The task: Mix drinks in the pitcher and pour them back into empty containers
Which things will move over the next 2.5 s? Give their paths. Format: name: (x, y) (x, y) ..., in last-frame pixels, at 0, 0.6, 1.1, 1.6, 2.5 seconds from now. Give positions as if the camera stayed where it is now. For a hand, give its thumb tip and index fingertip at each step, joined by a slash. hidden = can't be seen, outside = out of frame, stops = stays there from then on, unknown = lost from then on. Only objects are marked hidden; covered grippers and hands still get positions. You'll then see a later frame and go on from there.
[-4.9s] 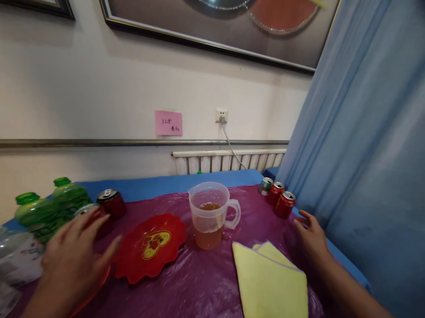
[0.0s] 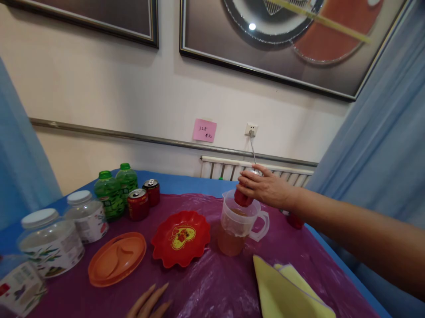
red drink can: (246, 189) (248, 191) (248, 191) (259, 187) (109, 231)
right hand: (249, 189)/(239, 188) (256, 188)/(242, 186) (256, 191)/(245, 183) (252, 202)/(256, 185) outside/(131, 289)

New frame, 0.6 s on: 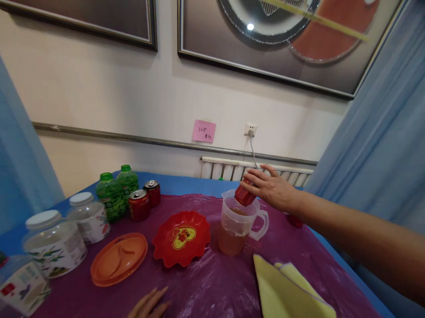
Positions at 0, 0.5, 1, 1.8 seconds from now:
red drink can: (247, 191) (247, 191) (257, 186) (110, 231)
right hand: (254, 187)/(241, 186) (255, 190)/(244, 182) (251, 201)/(254, 184) outside/(132, 288)

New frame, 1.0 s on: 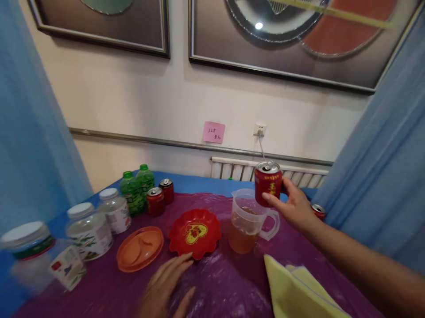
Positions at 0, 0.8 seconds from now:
red drink can: (268, 184) (134, 221)
left hand: (190, 289)/(191, 260) (145, 219)/(135, 205)
right hand: (261, 199)/(265, 182) (153, 313)/(152, 273)

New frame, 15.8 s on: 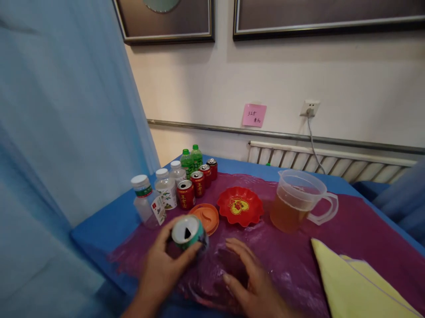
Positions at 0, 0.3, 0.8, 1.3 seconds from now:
green drink can: (190, 237) (174, 211) (177, 213) (184, 212)
orange round lid: (205, 219) (205, 219) (208, 230) (246, 243)
left hand: (198, 242)/(185, 220) (185, 210)/(171, 198) (187, 215)/(172, 199) (235, 266)/(244, 263)
right hand: (226, 280)/(223, 247) (211, 248)/(204, 232) (219, 244)/(215, 245) (266, 266)/(256, 263)

